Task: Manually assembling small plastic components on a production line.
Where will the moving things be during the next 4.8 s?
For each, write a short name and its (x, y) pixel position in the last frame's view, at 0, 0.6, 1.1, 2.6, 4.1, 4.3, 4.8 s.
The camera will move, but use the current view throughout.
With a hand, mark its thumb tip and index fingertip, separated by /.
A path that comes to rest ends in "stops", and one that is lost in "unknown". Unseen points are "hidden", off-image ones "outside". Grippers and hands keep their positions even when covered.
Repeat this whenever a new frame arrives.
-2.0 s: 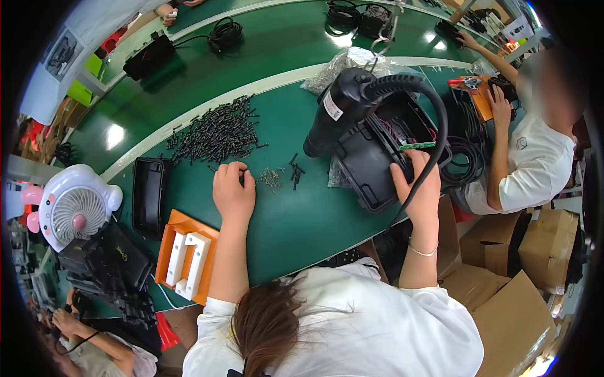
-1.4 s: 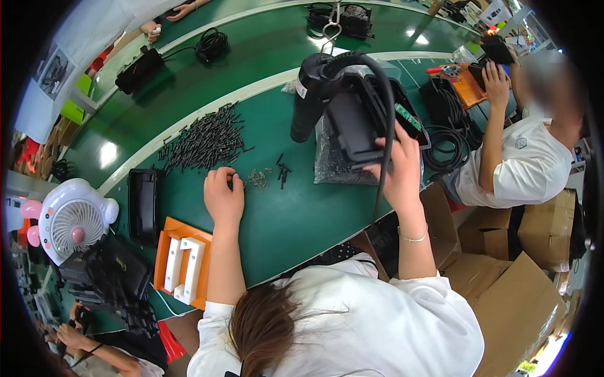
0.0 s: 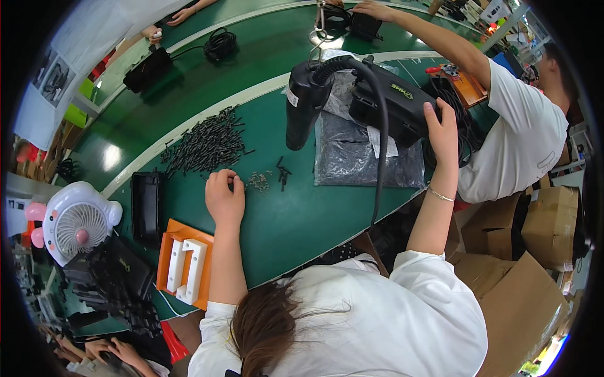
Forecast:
black plastic case with green logo: (394, 104) (395, 105) (382, 100) hidden hidden hidden hidden
coiled black cable: (462, 146) (455, 162) (453, 99) hidden hidden hidden hidden
left hand: (236, 179)/(234, 179) (238, 177)/(233, 178) (241, 178)/(235, 180) (247, 184)/(238, 182) (241, 184)/(235, 174) (239, 182)/(234, 176) (248, 189)/(246, 186)
right hand: (431, 107)/(441, 101) (463, 158)/(483, 153) (407, 135)/(407, 79) unknown

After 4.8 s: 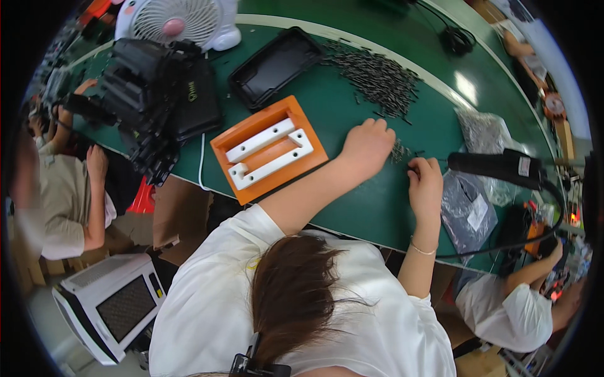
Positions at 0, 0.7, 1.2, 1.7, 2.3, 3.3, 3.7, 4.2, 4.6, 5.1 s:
left hand: (381, 145)/(382, 142) (408, 160)/(408, 155) (406, 157)/(406, 153) (406, 161)/(406, 156) (393, 141)/(395, 136) (384, 142)/(383, 137) (384, 140)/(384, 135) (370, 135)/(372, 126) (380, 139)/(382, 131) (380, 141)/(383, 132)
right hand: (413, 173)/(414, 166) (420, 156)/(422, 150) (415, 158)/(419, 147) (414, 160)/(420, 151) (416, 161)/(417, 153) (418, 164)/(420, 160) (418, 163)/(422, 158) (416, 166)/(419, 161) (417, 170)/(420, 164) (418, 171)/(421, 164)

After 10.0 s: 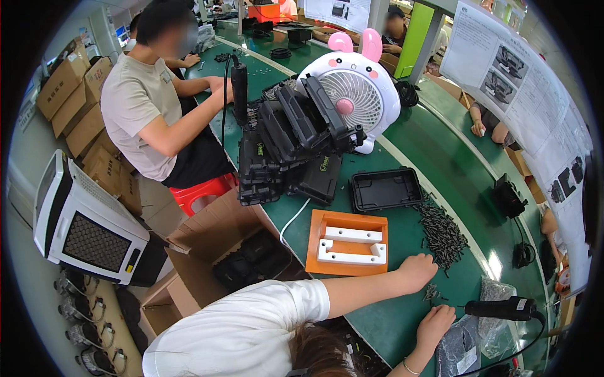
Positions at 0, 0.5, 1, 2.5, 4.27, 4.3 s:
left hand: (421, 276)/(425, 273) (419, 265)/(421, 261) (418, 251)/(424, 248) (421, 288)/(427, 283) (433, 303)/(437, 299) (434, 302)/(437, 299)
right hand: (435, 311)/(437, 311) (445, 308)/(449, 299) (446, 309)/(449, 302) (438, 303)/(442, 298) (443, 305)/(448, 302) (445, 305)/(450, 303)

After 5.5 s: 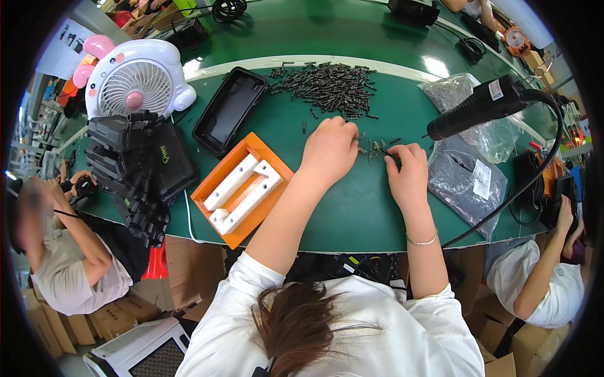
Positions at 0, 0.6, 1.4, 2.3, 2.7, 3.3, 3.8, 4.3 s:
small black plastic pin: hidden hidden (387, 144) (387, 148) (401, 144) (392, 148) stops
left hand: (349, 141)/(350, 136) (354, 151)/(353, 146) (377, 148)/(378, 142) (379, 149)/(380, 143) (382, 149)/(382, 140) (382, 149)/(381, 141) (386, 155)/(384, 149) (386, 151)/(383, 145)
right hand: (390, 160)/(394, 154) (390, 160)/(393, 158) (396, 151)/(388, 145) (389, 152)/(390, 150) (400, 149)/(400, 138) (400, 148)/(397, 133) (401, 150)/(395, 137) (397, 149)/(392, 144)

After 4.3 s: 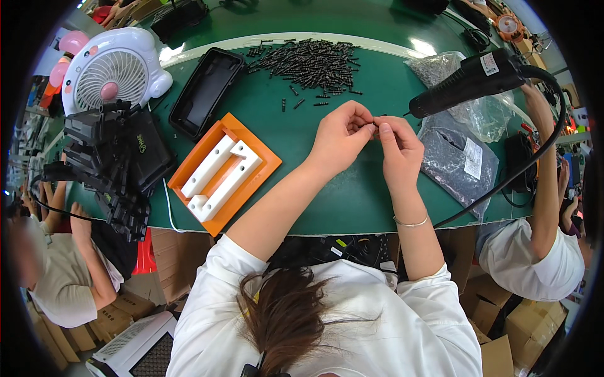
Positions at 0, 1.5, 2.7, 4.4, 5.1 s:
flat black panel with wire: hidden (364, 11) (339, 57) outside outside
left hand: (371, 128)/(369, 121) (341, 106)/(336, 99) (345, 101)/(341, 94) (347, 108)/(342, 103) (334, 93)/(328, 90)
right hand: (383, 125)/(378, 119) (338, 19)/(338, 15) unknown

